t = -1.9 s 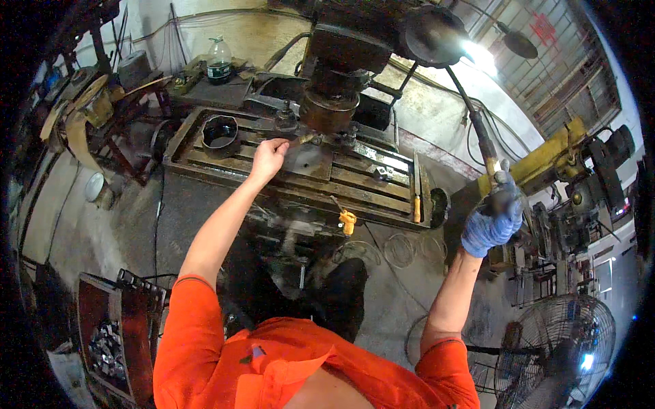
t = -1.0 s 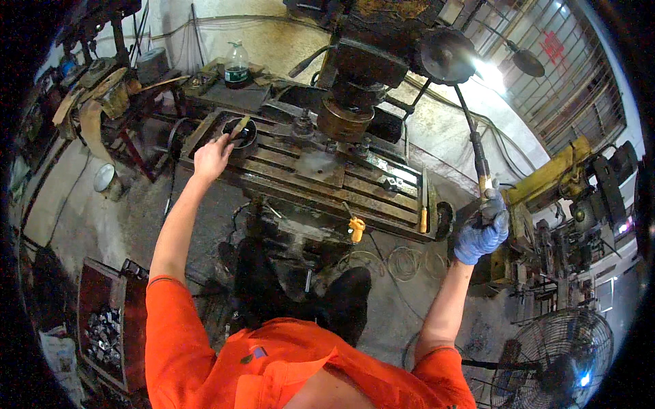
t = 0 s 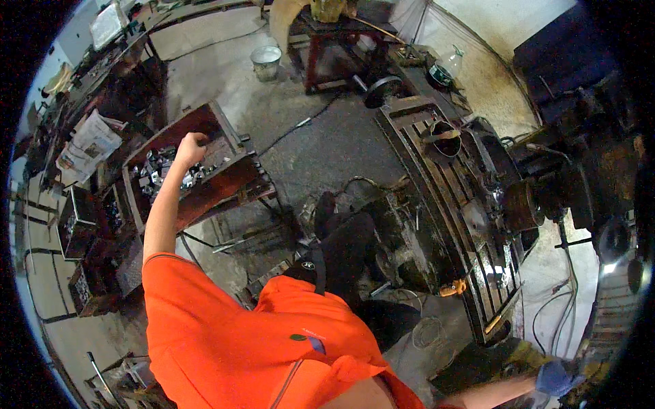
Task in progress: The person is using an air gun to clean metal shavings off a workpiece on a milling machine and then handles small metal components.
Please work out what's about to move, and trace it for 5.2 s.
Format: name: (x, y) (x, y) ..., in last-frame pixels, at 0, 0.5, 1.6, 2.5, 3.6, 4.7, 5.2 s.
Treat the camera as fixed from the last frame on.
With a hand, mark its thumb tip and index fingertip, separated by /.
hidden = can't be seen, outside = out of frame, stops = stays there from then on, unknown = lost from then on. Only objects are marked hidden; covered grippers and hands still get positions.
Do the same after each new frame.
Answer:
yellow air gun: (455, 288) (455, 288) (480, 304) (470, 269) (465, 272) (462, 294) (464, 288)
small metal block: hidden hidden hidden (220, 144) (297, 123) (439, 258) (442, 262)
left hand: (205, 146)/(206, 137) (216, 147)/(221, 140) (222, 136)/(225, 132) (215, 151)/(217, 147) (285, 120)/(294, 118) (427, 259)/(444, 254) (427, 267)/(447, 261)

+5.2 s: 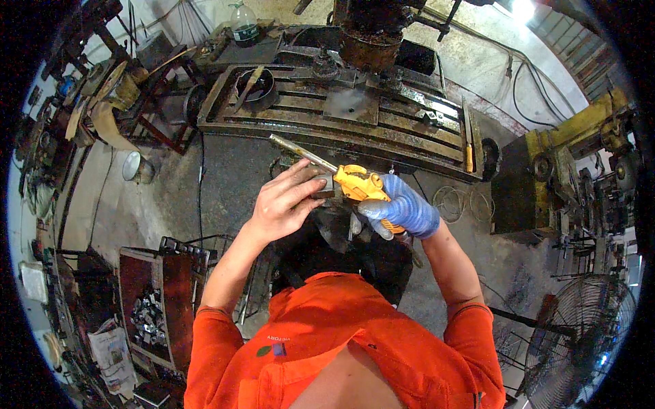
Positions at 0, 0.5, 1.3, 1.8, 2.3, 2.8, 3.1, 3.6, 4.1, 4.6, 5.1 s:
yellow air gun: (360, 185) (368, 187) (367, 187) (368, 186) (362, 187) (395, 152) (389, 115) (399, 156) (398, 168) stops
small metal block: (323, 184) (326, 188) (329, 184) (329, 183) (328, 187) (304, 174) (309, 146) (344, 100) (348, 91) (354, 84) (350, 83)
left hand: (320, 199)/(322, 180) (323, 199)/(323, 180) (322, 199)/(321, 179) (322, 197)/(318, 177) (323, 197)/(325, 173) (315, 178)/(307, 170) (318, 150)/(309, 149) (347, 106)/(345, 97) (349, 98)/(349, 89) (356, 90)/(349, 78) (357, 88)/(351, 78)
right hand: (359, 211)/(339, 182) (367, 216)/(346, 181) (368, 214)/(347, 184) (367, 213)/(348, 182) (361, 216)/(343, 184) (390, 170)/(408, 174) (386, 132)/(401, 136) (392, 168)/(400, 166) (419, 190)/(425, 186) (543, 126)/(546, 113) unknown

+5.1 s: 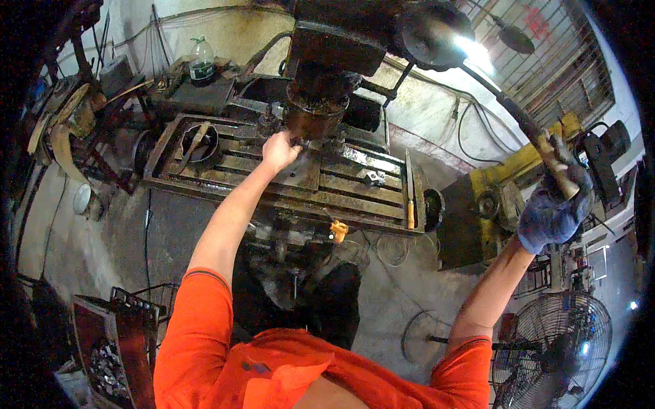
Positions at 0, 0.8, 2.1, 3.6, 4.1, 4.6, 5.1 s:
yellow air gun: (339, 229) (339, 229) (339, 229) (339, 229) (339, 229) (339, 229) (380, 220)
long machine feed lever: (520, 116) (499, 140) (489, 158) (513, 149) (557, 122) (571, 112) (571, 112)
small metal block: hidden hidden hidden hidden hidden (64, 282) (135, 225)
left hand: (304, 147)/(298, 136) (302, 147)/(290, 145) (134, 236)/(133, 220) (109, 320)/(106, 319) (107, 317)/(102, 312) (59, 287)/(61, 278) (125, 220)/(126, 213)
right hand: (588, 193)/(575, 160) (543, 211)/(525, 192) (493, 201)/(502, 193) (547, 199)/(539, 175) (578, 166)/(590, 153) (342, 239)/(344, 235) (360, 219)/(365, 216)

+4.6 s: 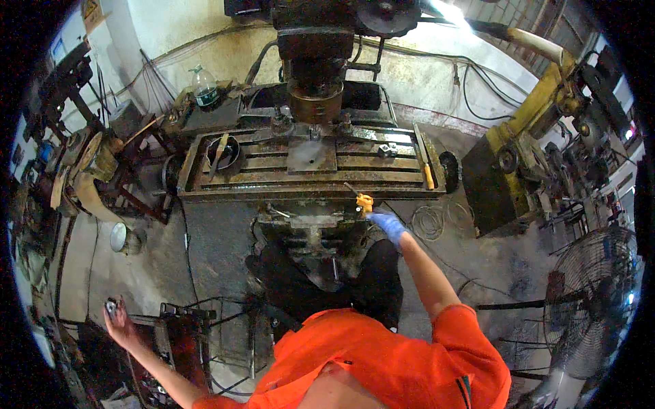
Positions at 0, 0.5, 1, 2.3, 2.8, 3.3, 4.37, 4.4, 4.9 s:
yellow air gun: (364, 202) (396, 185) (335, 152) (382, 210) (387, 208) (387, 189) (360, 208) stops
small metal block: (111, 308) (174, 239) (223, 214) (312, 147) (314, 147) (312, 148) (308, 143) (314, 140) hidden
left hand: (106, 313)/(107, 305) (164, 237)/(164, 231) (221, 216)/(216, 203) (315, 155)/(314, 146) (313, 155)/(316, 143) (309, 154)/(311, 143) (308, 148)/(308, 139) (311, 146)/(311, 138) (300, 136)/(287, 123)
right hand: (368, 214)/(369, 211) (378, 188)/(382, 186) (344, 163)/(352, 163) (378, 225)/(391, 226) (379, 220)/(388, 220) (372, 196)/(374, 192) (371, 223)/(373, 220) (376, 224)/(378, 221) (425, 178)/(425, 176)

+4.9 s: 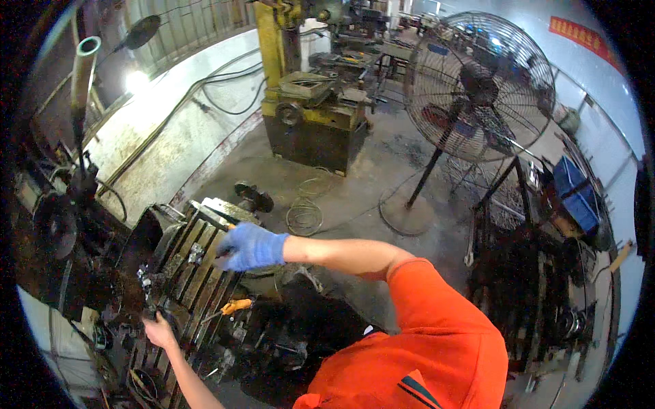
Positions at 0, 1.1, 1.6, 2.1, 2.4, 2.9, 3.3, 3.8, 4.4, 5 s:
wooden-handled brush: (143, 390) (143, 390) (143, 390) (143, 390) (143, 390) (143, 390) (143, 390) (138, 384) (155, 325) (137, 374)
long machine feed lever: (79, 118) (84, 117) (103, 223) (107, 223) (107, 231) (106, 225) (117, 218) (116, 201) (116, 214) (131, 220)
left hand: (156, 315)/(140, 316) (160, 309)/(151, 305) (161, 307)/(156, 313) (162, 307)/(157, 313) (164, 307)/(161, 314) (160, 311)/(152, 311) (155, 401)/(136, 399) (152, 395)/(147, 392) (155, 329)/(151, 326) (145, 383)/(141, 380)
right hand: (220, 265)/(222, 258) (128, 30)/outside (200, 127)/(180, 160) (190, 140)/(184, 163) (189, 145)/(184, 173) (191, 153)/(187, 178) (195, 144)/(187, 169) (201, 128)/(185, 148) (214, 138)/(193, 175) (211, 165)/(212, 199)

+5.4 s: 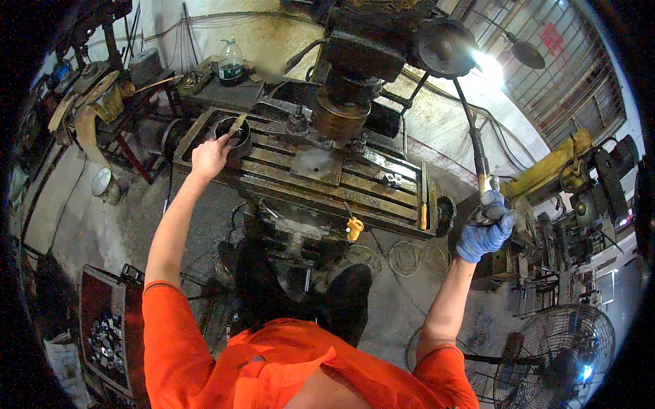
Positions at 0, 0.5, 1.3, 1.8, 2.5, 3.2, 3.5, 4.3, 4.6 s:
yellow air gun: (354, 227) (354, 227) (354, 227) (354, 227) (358, 224) (347, 191) (335, 159) (386, 198) (351, 218)
long machine feed lever: (478, 150) (492, 159) (520, 122) (539, 93) stops
small metal block: hidden hidden hidden hidden (157, 178) (170, 185) (184, 183) (312, 154) (315, 156)
left hand: (227, 146)/(226, 136) (126, 199)/(121, 192) (115, 301)/(113, 303) (101, 300)/(100, 302) (145, 181)/(151, 178) (162, 183)/(167, 176) (177, 183)/(182, 175) (313, 162)/(309, 155) (314, 163)/(312, 152)
right hand: (512, 214)/(489, 216) (524, 205)/(513, 197) (579, 167)/(572, 155) (565, 202)/(571, 187) (349, 234)/(352, 231) (351, 208)/(363, 206) (337, 173)/(345, 174) (375, 213)/(377, 207) (346, 229)/(353, 224)

